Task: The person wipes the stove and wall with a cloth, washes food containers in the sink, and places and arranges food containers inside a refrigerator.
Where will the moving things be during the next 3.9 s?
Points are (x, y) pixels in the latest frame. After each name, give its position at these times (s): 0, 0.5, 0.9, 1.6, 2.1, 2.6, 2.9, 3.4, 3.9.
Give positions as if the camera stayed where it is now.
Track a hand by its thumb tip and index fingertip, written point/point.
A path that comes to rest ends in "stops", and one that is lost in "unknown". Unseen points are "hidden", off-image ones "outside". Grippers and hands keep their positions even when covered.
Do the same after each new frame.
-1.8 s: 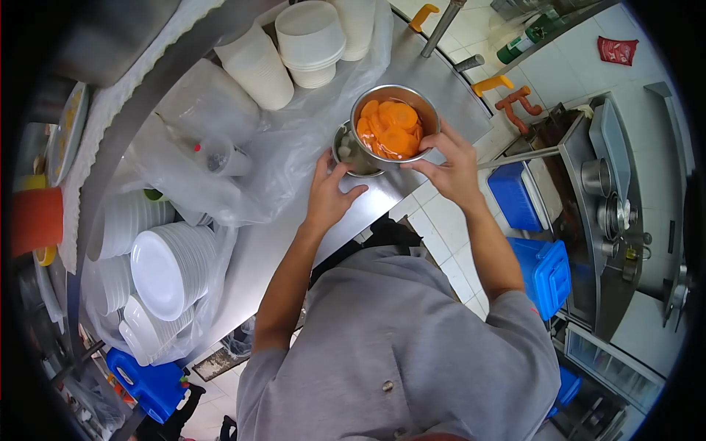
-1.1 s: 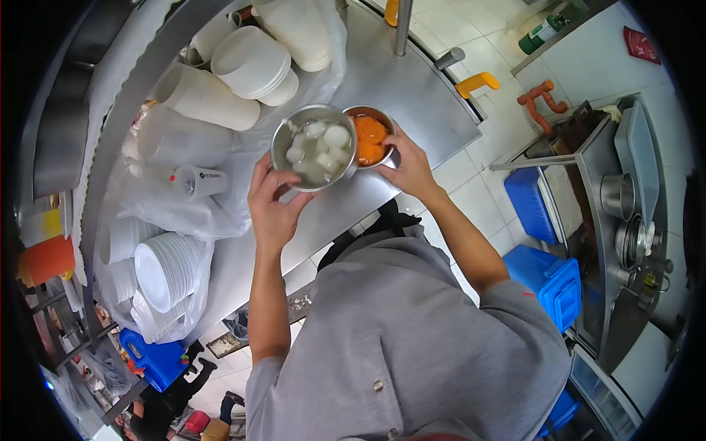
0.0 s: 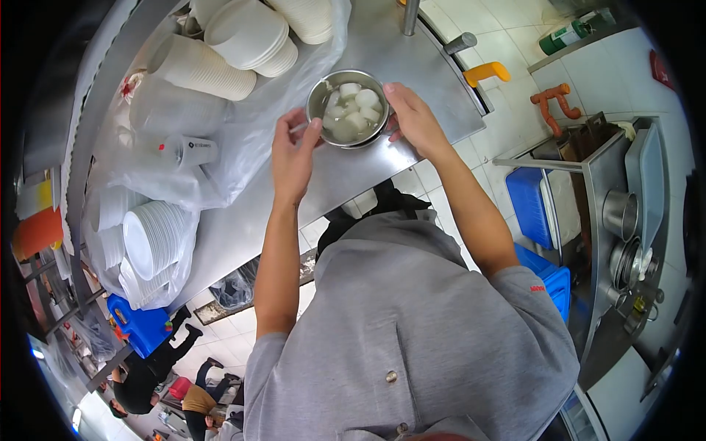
steel cup of carrot slices: (353, 143) (393, 160) (535, 266) (627, 347) (627, 338) (625, 335) (627, 330) (640, 315) (640, 317)
steel cup of white chunks: (347, 109) (402, 124) (557, 249) (634, 350) (629, 346) (629, 341) (631, 337) (629, 331) (631, 330)
left hand: (323, 125)/(318, 122) (367, 132)/(359, 144) (547, 243)/(543, 244) (638, 351)/(639, 348) (633, 345)/(634, 342) (633, 340)/(633, 338) (635, 334)/(635, 333) (632, 337)/(634, 334) (630, 338)/(632, 335)
right hand: (387, 87)/(380, 99) (432, 121)/(434, 121) (563, 260)/(569, 246) (633, 358)/(633, 350) (627, 354)/(627, 348) (628, 347)/(627, 343) (630, 343)/(628, 339) (628, 335)/(627, 328) (629, 340)/(628, 325)

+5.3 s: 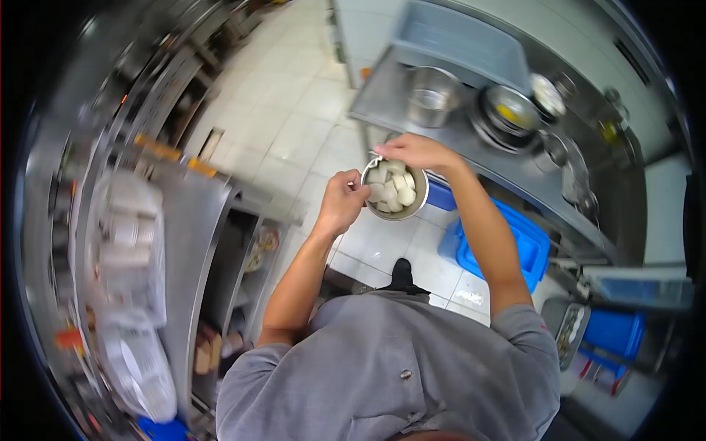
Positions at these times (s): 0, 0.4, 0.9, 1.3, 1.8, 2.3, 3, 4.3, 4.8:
steel cup of carrot slices: hidden hidden hidden hidden hidden (164, 291) (164, 302) (171, 356) (170, 352)
steel cup of white chunks: (394, 189) (221, 273) (167, 296) (158, 288) (160, 291) (162, 294) (162, 307) (169, 362) (169, 359)
steel cup of leafy greens: hidden (75, 165) (75, 165) (74, 189) (141, 292) (158, 289) (160, 315) (169, 374) (169, 372)
shallow steel bowl with paper and orange strips: hidden hidden (42, 224) hidden hidden hidden (45, 210) (39, 237) hidden
steel cup of shredded carrot: hidden (58, 212) (58, 212) hidden hidden hidden (57, 210) (54, 243) (39, 211)
left hand: (367, 192)/(362, 197) (217, 280)/(216, 284) (171, 308)/(172, 313) (162, 303)/(167, 305) (147, 317)/(157, 305) (151, 313)/(159, 307) (161, 328)/(162, 322) (171, 381)/(171, 379) (171, 378)/(170, 377)
right hand: (386, 152)/(391, 160) (209, 254)/(206, 250) (77, 185)/(68, 171) (66, 194)/(65, 179) (144, 289)/(137, 282) (144, 271)/(130, 256) (55, 208)/(48, 193) (55, 248)/(46, 223) (36, 215)/(31, 185)

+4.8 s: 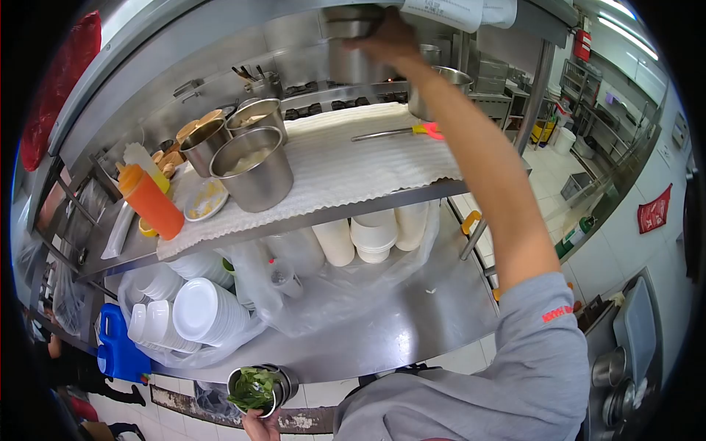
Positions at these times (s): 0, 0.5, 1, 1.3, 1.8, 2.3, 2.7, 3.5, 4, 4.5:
steel cup of carrot slices: (287, 384) (296, 387) (309, 386) (308, 388) (318, 438) outside outside hidden hidden hidden
steel cup of white chunks: (277, 387) (284, 390) (298, 389) (298, 393) outside outside outside hidden hidden hidden
steel cup of leafy greens: (255, 390) (264, 393) (280, 392) (277, 401) outside outside hidden hidden hidden hidden
shallow steel bowl with paper and orange strips: (355, 13) (440, 36) (453, 46) (452, 46) (417, 34) (404, 67) outside hidden hidden hidden
steel cup of shredded carrot: (356, 55) (439, 63) (451, 67) (448, 70) (414, 65) (390, 117) outside hidden hidden hidden
large steel pot of sliced onions: (440, 93) (440, 93) (440, 93) (433, 94) (400, 98) (361, 177) outside hidden hidden hidden
left hand: (261, 408)/(251, 396) (267, 411)/(259, 400) (277, 410)/(273, 399) (282, 420)/(276, 409) outside outside outside unknown
right hand: (346, 49)/(380, 18) (432, 67)/(456, 45) (446, 104)/(455, 78) (420, 95)/(436, 78) (396, 99)/(418, 88) (395, 189)/(404, 149) outside/(381, 433) unknown

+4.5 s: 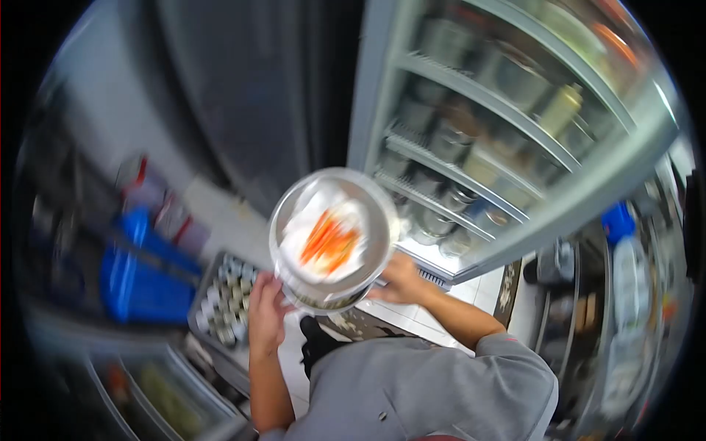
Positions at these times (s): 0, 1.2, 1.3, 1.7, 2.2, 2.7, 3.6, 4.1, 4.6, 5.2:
shallow steel bowl with paper and orange strips: (332, 233) (268, 219) (272, 217) (382, 192) (401, 203) (505, 97) hidden hidden hidden hidden
steel cup of shredded carrot: hidden hidden hidden hidden hidden (363, 213) (298, 215) (373, 121) hidden hidden
large steel pot of sliced onions: (327, 284) (273, 252) (276, 250) (364, 230) (369, 240) (350, 237) (300, 241) (362, 154) outside outside
glass refrigerator door: (496, 132) (510, 144) (528, 151) (540, 317) hidden hidden hidden hidden hidden hidden
left hand: (275, 282)/(282, 275) (245, 242)/(246, 236) (251, 241)/(253, 232) (342, 205)/(348, 202) (352, 203)/(344, 204) (321, 220)/(313, 218) (270, 241)/(271, 242) (323, 130)/(321, 128) outside unknown
right hand: (364, 292)/(369, 271) (382, 96)/(383, 98) (375, 176)/(376, 177) unknown

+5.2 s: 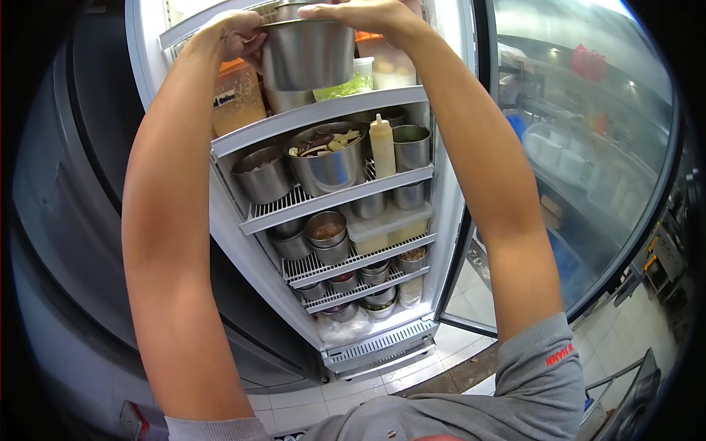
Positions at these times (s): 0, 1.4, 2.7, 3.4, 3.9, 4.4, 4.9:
steel cup of shredded carrot: (302, 11) (290, 39) hidden (321, 43) (329, 38) (289, 47) (276, 54)
large steel pot of sliced onions: (308, 53) (184, 206) (336, 227) (399, 121) (440, 115) (433, 106) (320, 40)
left hand: (267, 23)/(271, 33) (137, 183)/(133, 191) (264, 205)/(265, 211) (339, 77)/(318, 67) (337, 30)/(308, 16) (300, 34)/(273, 17) (283, 42)/(263, 27)
right hand: (308, 7)/outside (281, 28)/outside (362, 266)/(379, 230) (409, 106)/(451, 97) (455, 105)/(499, 98) (451, 92)/(486, 88) (308, 20)/(337, 5)

